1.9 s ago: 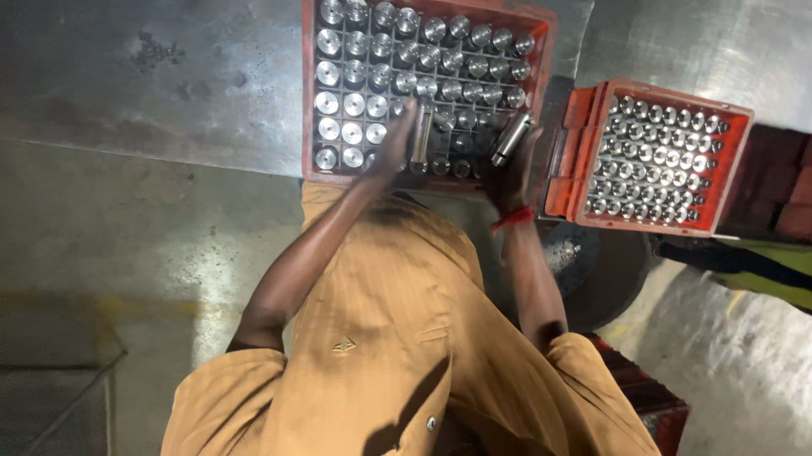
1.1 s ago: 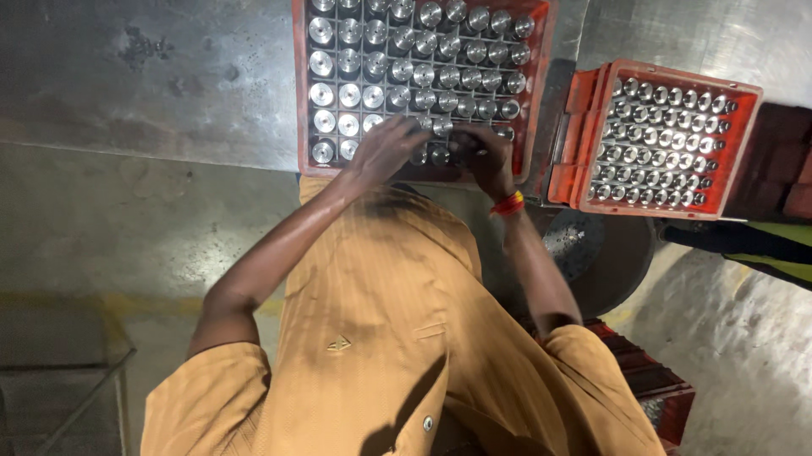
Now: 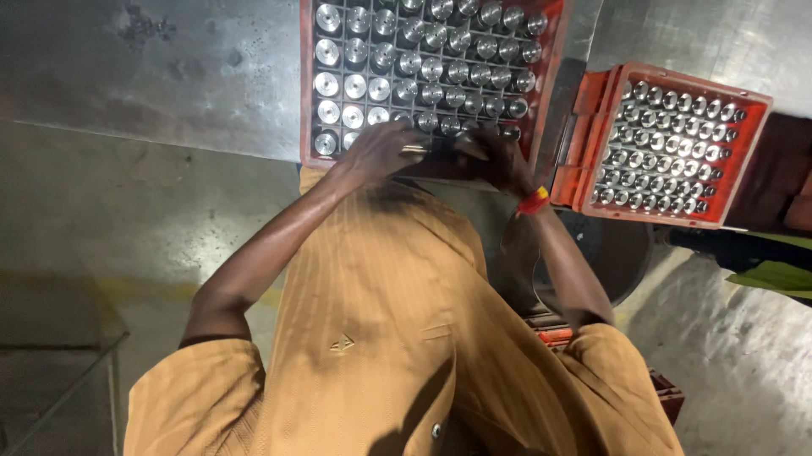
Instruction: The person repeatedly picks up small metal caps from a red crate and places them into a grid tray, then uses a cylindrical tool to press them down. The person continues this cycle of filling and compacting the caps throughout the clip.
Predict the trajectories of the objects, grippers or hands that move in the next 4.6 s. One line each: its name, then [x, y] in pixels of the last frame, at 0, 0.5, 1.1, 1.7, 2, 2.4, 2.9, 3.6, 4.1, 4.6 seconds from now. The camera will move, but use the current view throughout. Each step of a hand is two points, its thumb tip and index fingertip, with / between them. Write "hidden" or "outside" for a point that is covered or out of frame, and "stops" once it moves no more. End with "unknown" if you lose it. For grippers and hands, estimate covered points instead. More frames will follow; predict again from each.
shiny steel cylinder: hidden [433, 101] [488, 90] [461, 122] [457, 112] [446, 108] hidden hidden hidden hidden
shiny steel cylinder: hidden [508, 100] [527, 126] [506, 130] [509, 123] [469, 132] hidden hidden hidden hidden
left hand: [423, 162]/[430, 136] [449, 113]/[447, 99] [496, 102]/[487, 90] [467, 122]/[478, 106] [446, 120]/[454, 105] [446, 123]/[444, 100] [444, 134]/[440, 122] [437, 158]/[463, 130] [451, 160]/[482, 133] [436, 153]/[441, 149]
right hand: [466, 159]/[468, 127] [501, 97]/[503, 83] [551, 120]/[573, 105] [505, 143]/[519, 117] [504, 140]/[505, 123] [469, 144]/[469, 130] [461, 142]/[462, 127] [489, 162]/[493, 140] [499, 161]/[496, 147] [470, 174]/[473, 153]

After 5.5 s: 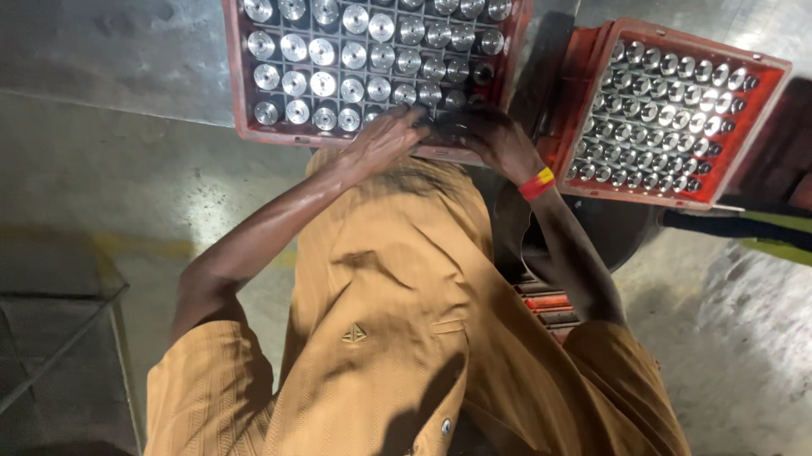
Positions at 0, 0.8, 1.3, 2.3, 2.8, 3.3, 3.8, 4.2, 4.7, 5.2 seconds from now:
large red crate of metal cylinders: [374, 48] [374, 48] [374, 48] [369, 34] [362, 29] [364, 28] [347, 21] [348, 28] [351, 29] [372, 35]
shiny steel cylinder: hidden [484, 73] [465, 65] [367, 30] hidden hidden hidden hidden hidden hidden
shiny steel cylinder: hidden [469, 112] [501, 127] hidden hidden hidden hidden hidden hidden hidden
left hand: [407, 141]/[428, 118] [463, 93]/[480, 86] [471, 57]/[468, 46] [363, 34]/[364, 22] outside outside outside outside outside outside
right hand: [463, 141]/[456, 122] [464, 131]/[453, 118] [497, 124]/[492, 113] [465, 77]/[495, 46] [449, 75]/[469, 53] [449, 71]/[468, 52] [470, 68]/[475, 56] [454, 97]/[463, 68] [623, 85]/[642, 72] [472, 33]/[491, 29]

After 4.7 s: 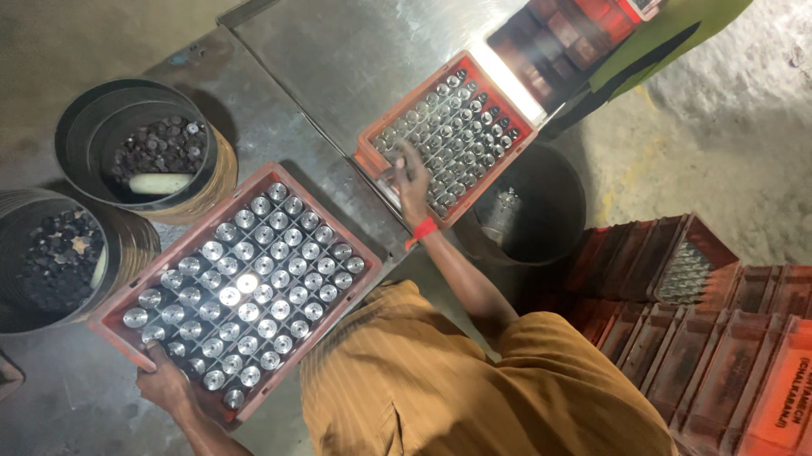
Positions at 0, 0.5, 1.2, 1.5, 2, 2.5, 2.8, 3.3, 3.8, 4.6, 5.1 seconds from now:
large red crate of metal cylinders: [241, 294] [247, 293] [261, 286] [266, 283] [269, 282] [256, 295] [256, 292] [256, 291] [262, 294] [255, 295] [245, 292]
handful of small dark caps: hidden hidden hidden hidden hidden hidden hidden hidden hidden [149, 169] [161, 196]
left hand: [149, 338]/[155, 348] [162, 342]/[159, 349] [178, 337]/[180, 345] [192, 335]/[197, 342] [197, 224]/[177, 216] [204, 203]/[198, 175] [216, 211]/[209, 153] [209, 218]/[208, 178] [203, 198]/[200, 174] [181, 138]/[175, 140] [158, 168]/[170, 175]
right hand: [394, 155]/[399, 136] [303, 220]/[313, 203] [319, 207]/[332, 203] [323, 203]/[335, 198] [324, 199]/[338, 196] [314, 218]/[337, 218] [317, 225]/[339, 225] [319, 225]/[336, 220] [323, 222]/[339, 217] [316, 222]/[335, 214] [312, 204]/[326, 179]

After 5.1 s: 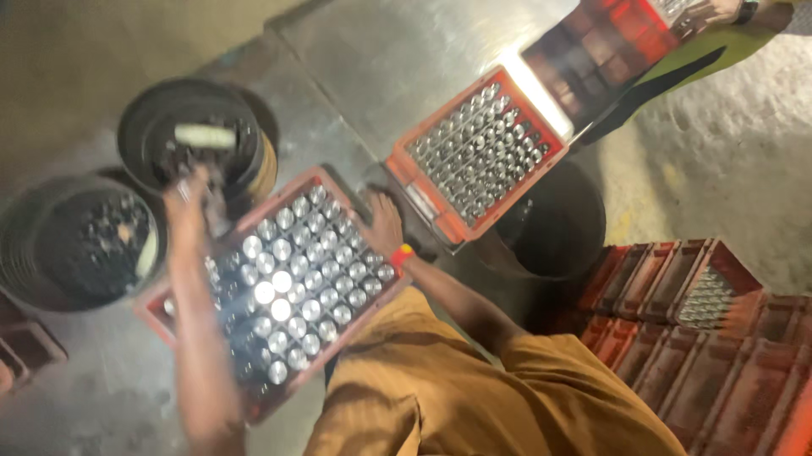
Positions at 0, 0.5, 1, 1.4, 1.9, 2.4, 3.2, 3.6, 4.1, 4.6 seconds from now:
handful of small dark caps: [203, 193] [283, 309] [282, 332] [287, 320] [293, 316] [275, 340] [263, 398] [266, 410] [270, 387] [282, 358]
left hand: [204, 165]/[212, 173] [285, 290]/[290, 290] [248, 322]/[263, 317] [293, 302]/[294, 305] [292, 313]/[293, 295] [243, 345]/[256, 321] [237, 401]/[244, 392] [236, 420]/[242, 408] [243, 395]/[250, 382] [272, 354]/[267, 337]
right hand: [344, 208]/[358, 185] [285, 299]/[277, 285] [282, 309]/[272, 298] [286, 286]/[278, 292] [278, 296]/[274, 306] [260, 310]/[254, 308] [277, 333]/[267, 326] [278, 356]/[269, 360] [311, 330]/[293, 326] [287, 335]/[277, 334]

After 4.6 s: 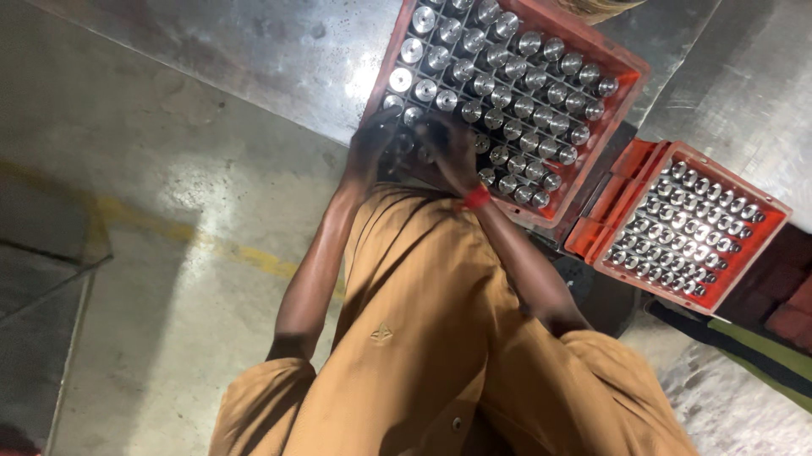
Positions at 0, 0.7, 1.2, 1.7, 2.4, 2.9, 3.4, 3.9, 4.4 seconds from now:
handful of small dark caps: [391, 139] [397, 147] [408, 149] [442, 169] [446, 164] [439, 158] [468, 169] [449, 168] [483, 179]
left hand: [394, 128]/[402, 113] [402, 126]/[408, 125] [408, 125]/[415, 131] [457, 155]/[457, 160] [456, 157]/[456, 150] [437, 133]/[448, 144] [486, 165]/[484, 158] [455, 142]/[455, 154] [497, 172]/[504, 167]
right hand: [420, 134]/[416, 122] [433, 162]/[442, 136] [446, 169]/[451, 158] [474, 161]/[463, 146] [469, 179]/[471, 161] [484, 189]/[486, 185] [485, 180]/[485, 166] [495, 192]/[499, 184] [495, 188]/[500, 171]

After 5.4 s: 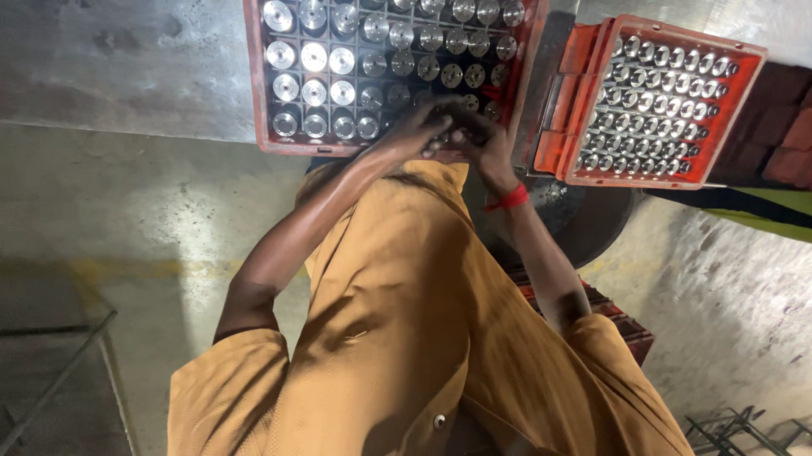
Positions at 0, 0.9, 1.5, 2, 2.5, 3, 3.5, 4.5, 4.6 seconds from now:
handful of small dark caps: [441, 129] [419, 122] [396, 116] [432, 127] [398, 118] [415, 126] [391, 114] [376, 111] [373, 112]
left hand: [447, 123]/[453, 101] [435, 113]/[441, 101] [402, 81]/[408, 92] [444, 116]/[449, 100] [404, 89]/[407, 98] [419, 110]/[423, 107] [392, 86]/[404, 94] [322, 74]/[386, 76] [329, 74]/[390, 81]
right hand: [455, 130]/[457, 111] [480, 119]/[482, 108] [501, 104]/[509, 102] [442, 123]/[440, 112] [470, 97]/[476, 96] [428, 130]/[433, 119] [442, 100]/[449, 101] [423, 90]/[424, 70] [405, 112]/[402, 87]

